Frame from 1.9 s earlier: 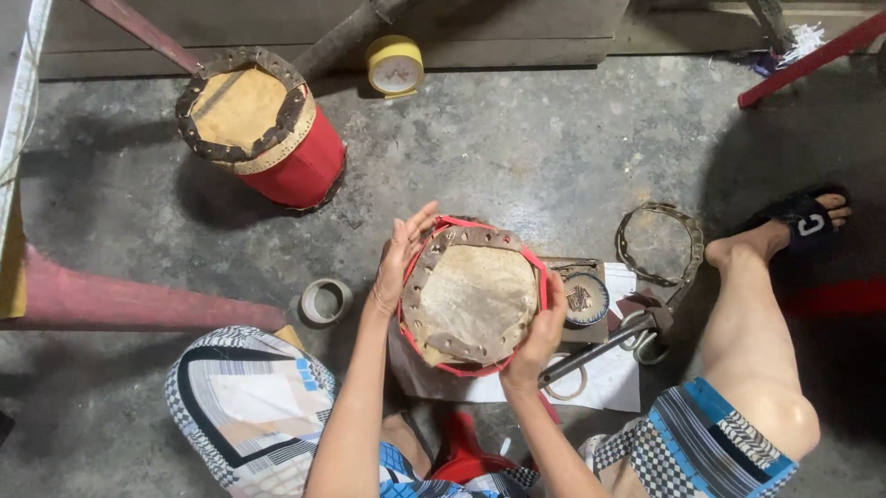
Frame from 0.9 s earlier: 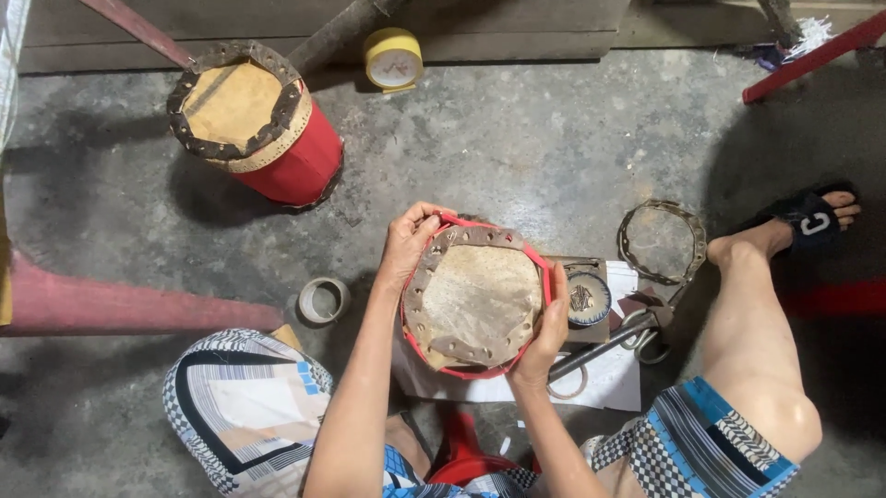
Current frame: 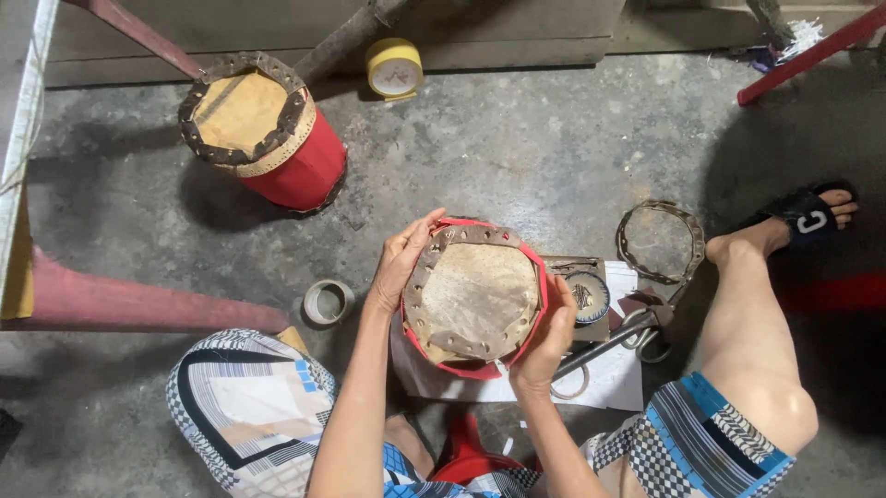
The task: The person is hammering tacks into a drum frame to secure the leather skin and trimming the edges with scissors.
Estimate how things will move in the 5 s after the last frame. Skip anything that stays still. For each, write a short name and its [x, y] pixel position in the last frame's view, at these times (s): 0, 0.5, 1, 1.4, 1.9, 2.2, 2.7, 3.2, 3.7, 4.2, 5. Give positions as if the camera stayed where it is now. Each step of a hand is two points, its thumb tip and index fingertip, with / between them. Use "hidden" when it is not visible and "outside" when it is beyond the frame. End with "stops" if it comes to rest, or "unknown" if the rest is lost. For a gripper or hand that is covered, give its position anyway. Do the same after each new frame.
black-handled hammer: [606, 344] [606, 344] [606, 344] [606, 344] [606, 344] [606, 344] [606, 344] [635, 336] [646, 338] [641, 346] [641, 346]
left hand: [431, 227]/[447, 214] [371, 242]/[392, 220] [291, 285]/[299, 266] [327, 308]/[329, 296] [437, 345]/[435, 342] [425, 344]/[431, 338] [441, 351]/[443, 352] [439, 352]/[438, 349] [436, 354]/[425, 351] [446, 357]/[451, 352] [372, 339]/[386, 328]
right hand: [566, 305]/[555, 271] [595, 313]/[591, 294] [681, 339]/[694, 320] [741, 373]/[761, 361] [738, 377]/[755, 363] [735, 379]/[749, 365] [589, 345]/[586, 348] [591, 351]/[605, 356] [602, 356]/[631, 345] [540, 251]/[544, 234] [528, 245]/[528, 239]

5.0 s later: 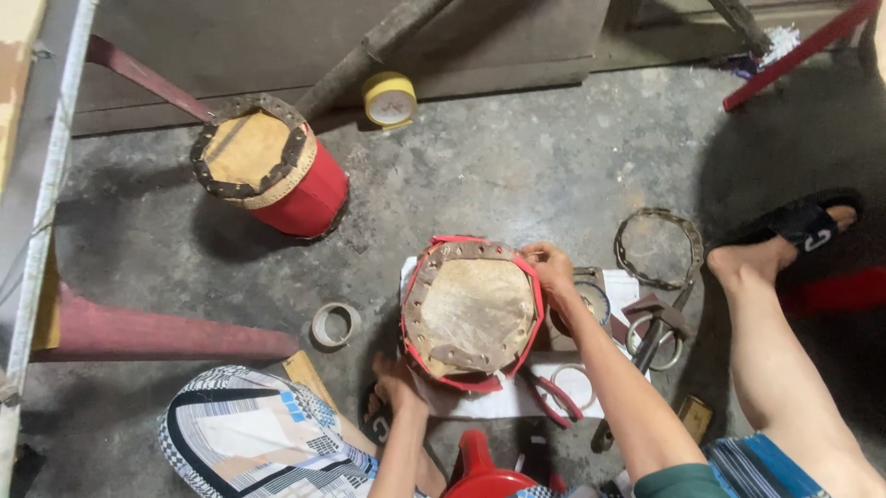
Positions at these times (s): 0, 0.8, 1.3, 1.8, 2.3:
left hand: [375, 361]/[390, 350] [396, 337]/[393, 321] [373, 323]/[370, 307] [371, 326]/[368, 312] [373, 332]/[370, 316]
right hand: [524, 260]/[524, 254] [575, 263]/[569, 254] [707, 250]/[700, 237] [707, 451]/[710, 450] [638, 483]/[664, 465]

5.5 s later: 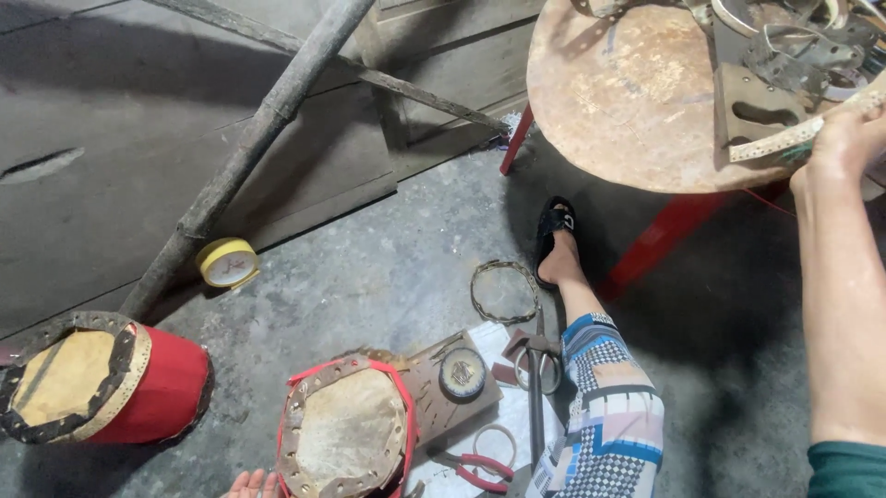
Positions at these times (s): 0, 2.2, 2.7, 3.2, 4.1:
long dark perforated leather strip: hidden outside hidden [32, 487] outside
left hand: [270, 482]/[289, 469] outside unknown

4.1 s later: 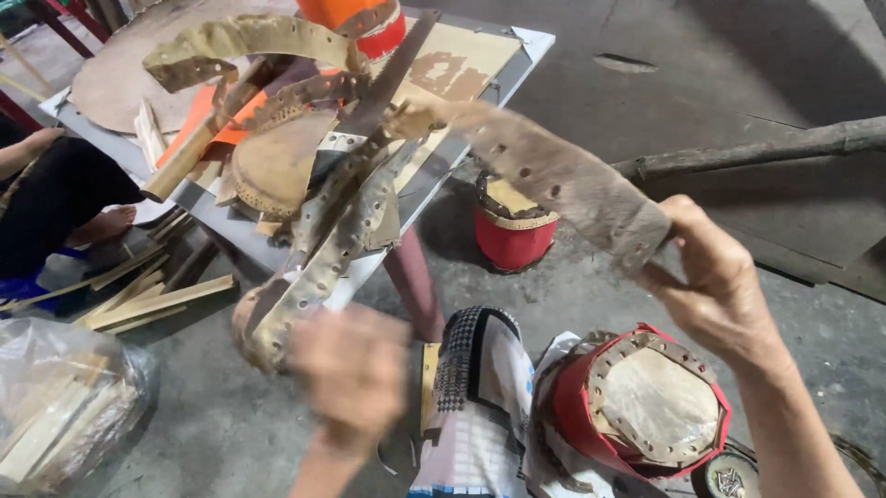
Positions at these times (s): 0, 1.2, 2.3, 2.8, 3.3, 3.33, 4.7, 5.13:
long dark perforated leather strip: [512, 163] [519, 256] [558, 289] [577, 238] [544, 260] [546, 261] [598, 339] [613, 337]
left hand: [378, 323]/[368, 318] [468, 419]/[448, 346] [500, 332]/[508, 311] [492, 314]/[500, 292] [463, 325]/[489, 295] [462, 324]/[487, 296] [533, 381]/[541, 371] [546, 396]/[556, 362]
right hand: [627, 284]/[629, 228] [585, 307]/[597, 290] outside outside outside outside outside outside

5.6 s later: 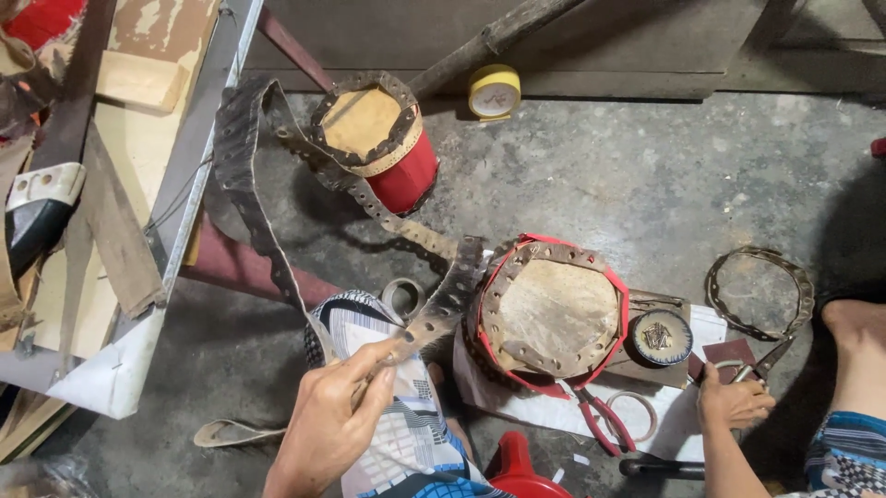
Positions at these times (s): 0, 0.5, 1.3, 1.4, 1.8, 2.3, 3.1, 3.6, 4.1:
large metal scissors: [755, 372] [753, 379] [519, 441] [465, 455] [400, 442] [414, 437] [388, 455] [381, 464] outside
long dark perforated leather strip: [454, 288] [453, 293] [423, 308] [424, 319] [425, 337] [415, 351] [402, 353] [371, 349] [377, 267]
left hand: [385, 382]/[400, 346] [382, 384]/[393, 355] [339, 405]/[346, 395] [338, 413]/[346, 403] [334, 431]/[348, 417] [335, 439]/[351, 427] [328, 453]/[345, 446] [318, 460]/[333, 453] [276, 429]/[261, 388]
right hand: [712, 361]/[753, 391] [743, 369]/[757, 395] unknown

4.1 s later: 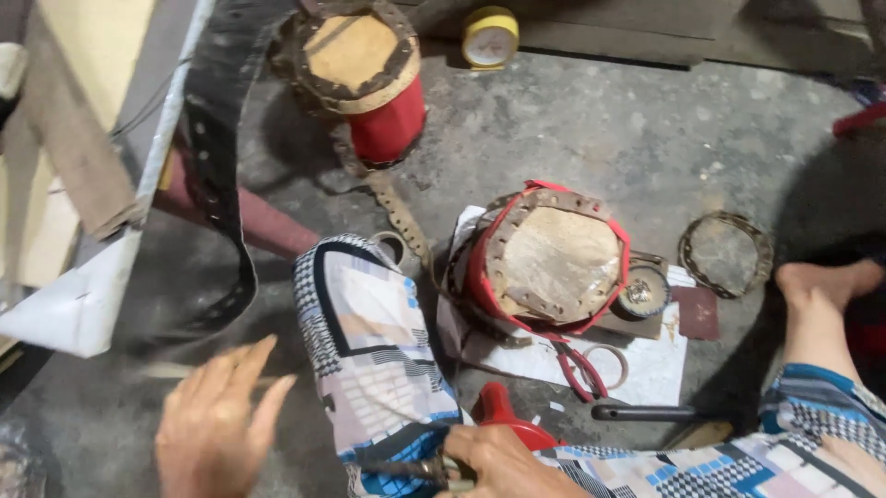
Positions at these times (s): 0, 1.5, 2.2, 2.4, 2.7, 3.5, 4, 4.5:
large metal scissors: [436, 472] [710, 370] [703, 258] [736, 258] [730, 258] [669, 269] [659, 274] [645, 267]
long dark perforated leather strip: [401, 221] [482, 239] [617, 196] [650, 190] [661, 197] [623, 207] stops
left hand: [291, 389]/[274, 345] [511, 264]/[521, 216] [656, 186]/[662, 142] [692, 206]/[700, 163] [674, 211]/[672, 189] [624, 220]/[617, 206] [622, 221]/[616, 207] [616, 222]/[604, 206]
right hand: [443, 487]/[461, 478] [684, 356]/[678, 367] [640, 282]/[647, 275] [659, 268]/[680, 268] [663, 267]/[689, 267] [630, 274]/[653, 275] [628, 271]/[653, 278] [624, 278]/[652, 277]

